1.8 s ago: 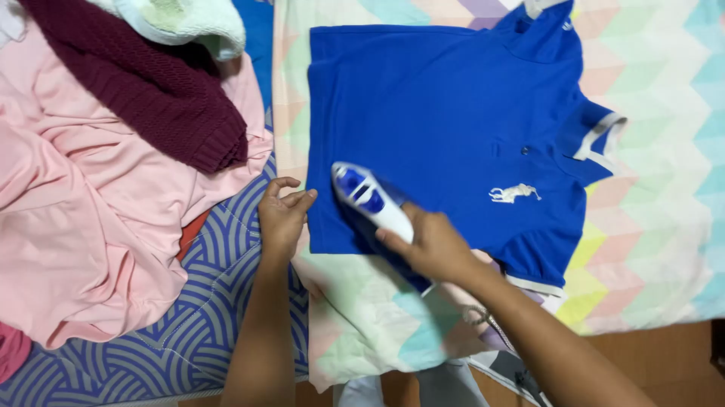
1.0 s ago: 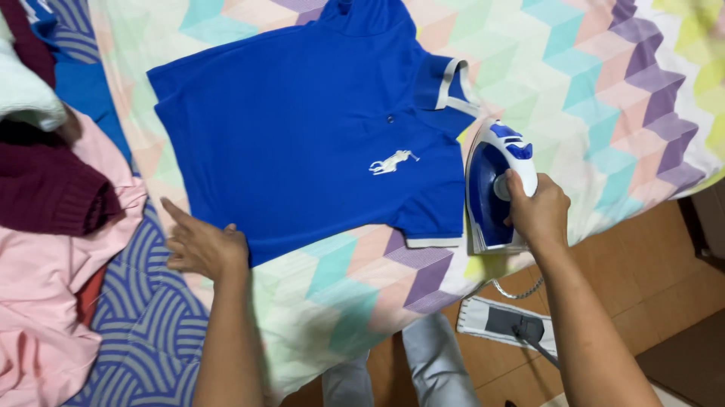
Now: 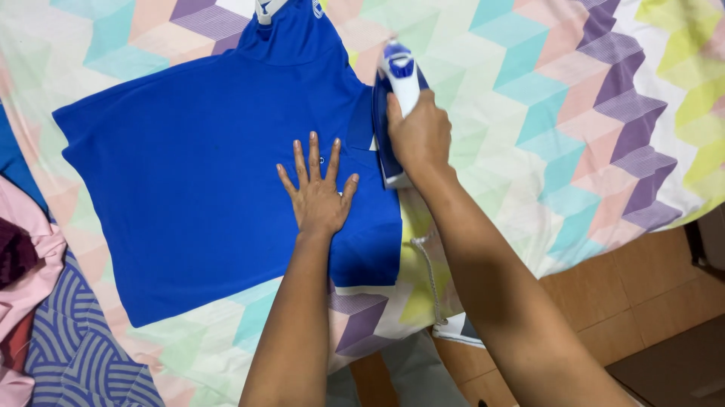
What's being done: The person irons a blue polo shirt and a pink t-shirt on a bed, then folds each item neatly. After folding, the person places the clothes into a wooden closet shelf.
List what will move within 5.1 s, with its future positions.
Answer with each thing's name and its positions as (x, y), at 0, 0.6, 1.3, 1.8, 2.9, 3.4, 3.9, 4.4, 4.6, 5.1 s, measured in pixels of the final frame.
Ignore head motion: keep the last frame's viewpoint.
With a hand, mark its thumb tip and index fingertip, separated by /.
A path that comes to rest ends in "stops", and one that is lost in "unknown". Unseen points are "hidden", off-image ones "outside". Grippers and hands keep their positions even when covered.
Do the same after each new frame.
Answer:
blue and white steam iron: (400, 111) (519, 141) (550, 132) stops
blue polo shirt: (232, 175) (232, 175) (255, 159) (157, 316) (236, 118) (250, 176) (238, 173) (238, 151) (225, 148) (243, 191)
left hand: (356, 176)/(337, 140) (349, 192)/(332, 153) (189, 282)/(168, 251) outside (116, 210)/(121, 219) (83, 277)/(73, 260) (96, 319)/(134, 276) (123, 241)/(125, 228) (85, 239)/(85, 216) (116, 261)/(111, 261)
right hand: (392, 98)/(418, 105) (525, 129)/(545, 137) (397, 215)/(405, 216) (526, 236)/(483, 196) (379, 235)/(387, 232) (428, 263)/(421, 268) (447, 244)/(405, 223) (424, 189)/(420, 186) (434, 195)/(429, 191) (419, 226)/(428, 222)

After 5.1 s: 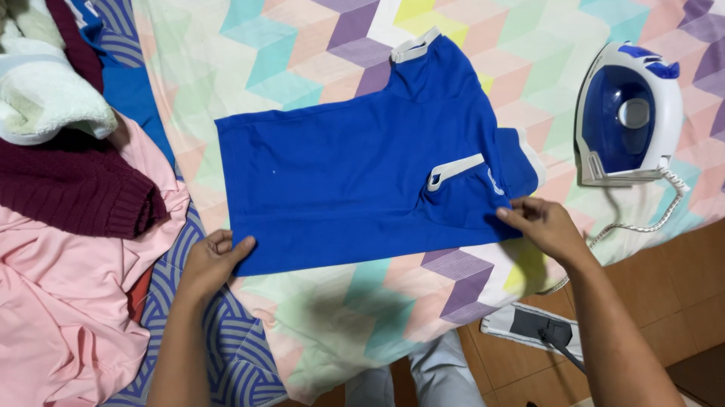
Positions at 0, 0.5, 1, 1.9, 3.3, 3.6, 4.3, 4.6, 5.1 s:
blue polo shirt: (368, 181) (375, 191) (374, 195) (393, 215) (429, 180) (441, 180) (435, 158) (415, 149) (403, 202)
left hand: (253, 241)/(245, 242) (257, 269)/(243, 254) (239, 181)/(219, 164) (238, 244)/(255, 231) (471, 175)/(453, 157) (512, 176)/(491, 144) (410, 180)/(399, 164) (445, 211)/(475, 166) (377, 219)/(367, 213)
right hand: (500, 214)/(505, 212) (485, 191)/(489, 189) (488, 132)/(506, 118) (510, 235)/(495, 224) (496, 173)/(465, 153) (513, 170)/(509, 145) (477, 159)/(443, 170) (514, 101)/(444, 107) (454, 180)/(443, 184)

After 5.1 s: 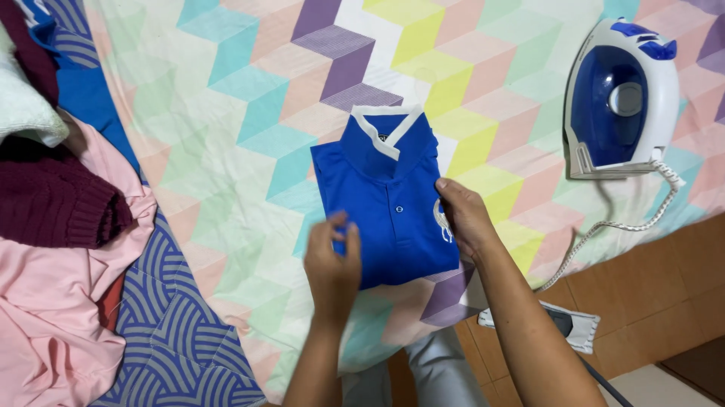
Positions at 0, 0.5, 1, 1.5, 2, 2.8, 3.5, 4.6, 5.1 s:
blue polo shirt: (385, 203) (386, 202) (387, 205) (385, 209) (386, 210) (382, 215) (380, 198) outside hidden
left hand: (353, 227)/(342, 220) (335, 152)/(327, 153) (335, 151)/(324, 158) (339, 167)/(276, 163) (344, 233)/(316, 210) (350, 268)/(301, 227) (322, 177)/(307, 183) outside unknown
right hand: (441, 182)/(429, 184) (424, 145)/(421, 145) (427, 145)/(421, 144) (422, 160)/(425, 139) (450, 221)/(448, 226) (435, 272)/(440, 261) (406, 165)/(425, 168) outside unknown

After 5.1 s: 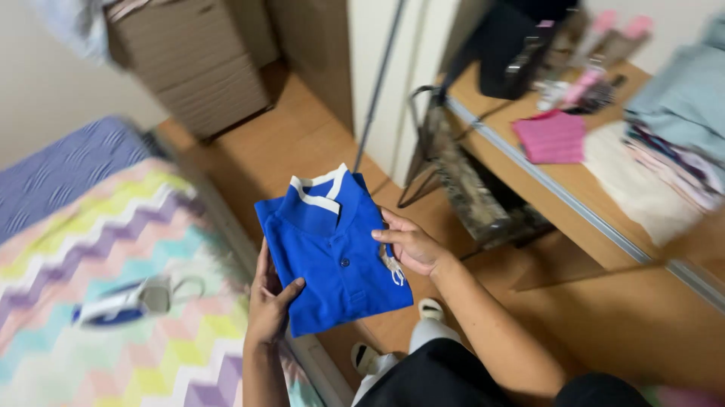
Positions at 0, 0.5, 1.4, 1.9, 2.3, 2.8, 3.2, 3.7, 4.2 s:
blue polo shirt: (334, 254) (649, 191) (507, 36) (422, 46) (413, 99) (441, 133) (445, 139) (420, 147) (420, 147)
left hand: (306, 281)/(272, 233) outside (566, 21)/(593, 71) (485, 15)/(514, 59) (471, 73)/(502, 109) (483, 104)/(523, 132) (488, 100)/(505, 129) (490, 96)/(503, 118) (522, 11)/(531, 30)
right hand: (374, 236)/(360, 212) (627, 251)/(645, 309) (492, 75)/(503, 98) (439, 67)/(450, 89) (435, 117)/(444, 134) (455, 143)/(452, 163) (460, 142)/(455, 164) (471, 125)/(470, 150) (497, 65)/(506, 83)

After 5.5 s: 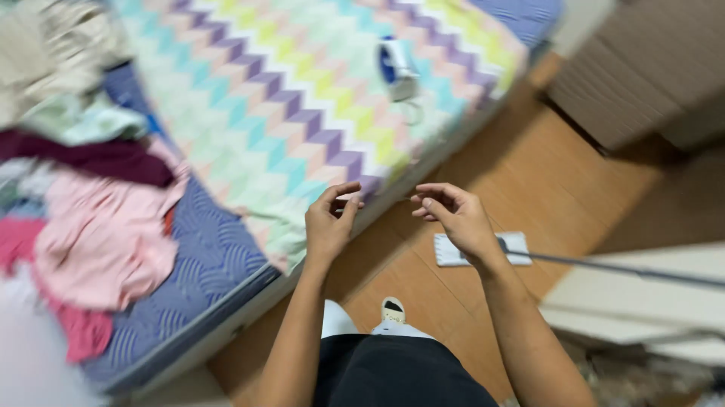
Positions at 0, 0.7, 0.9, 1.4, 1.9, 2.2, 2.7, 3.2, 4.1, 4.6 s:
light pink printed t-shirt: (108, 232) (108, 232) (109, 256) (117, 202) (178, 173) (188, 163) (197, 174) (159, 119) (224, 89) (254, 134)
left hand: (354, 197)/(355, 185) (162, 280)/(145, 279) (179, 284)/(164, 281) (194, 214)/(194, 209) (257, 175)/(241, 161) (251, 173)/(237, 165) (226, 180)/(219, 188) (215, 137)/(216, 118) (122, 32)/(154, 23) (251, 125)/(235, 95)
right hand: (424, 200)/(416, 189) (198, 243)/(192, 232) (185, 253)/(178, 243) (211, 233)/(206, 213) (283, 78)/(281, 81) (286, 104)/(281, 107) (275, 138)/(270, 141) (230, 135)/(222, 103) (294, 126)/(286, 117) (245, 82)/(226, 74)

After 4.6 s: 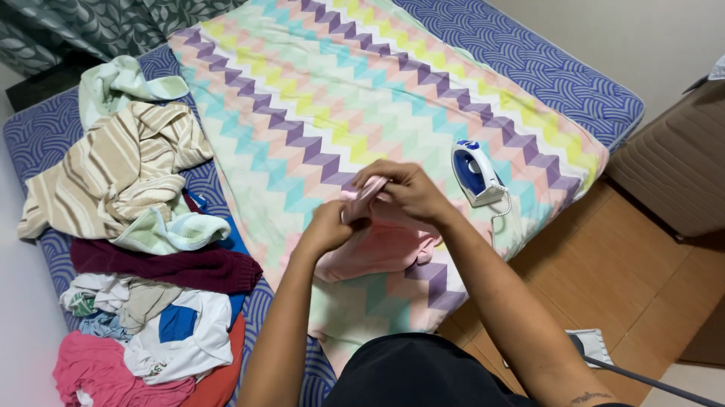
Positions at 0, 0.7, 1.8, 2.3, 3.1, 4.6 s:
light pink printed t-shirt: (374, 237) (344, 218) (319, 174) (325, 181) (294, 95) (371, 207)
left hand: (363, 220)/(348, 187) (301, 219)/(297, 186) (295, 269)/(277, 288) (228, 183)/(241, 184) (175, 229)/(178, 212) (344, 354)/(346, 356)
right hand: (380, 188)/(362, 180) (415, 241)/(415, 240) (422, 193)/(433, 189) (399, 125)/(394, 135) (448, 56)/(437, 60) (394, 319)/(398, 321)

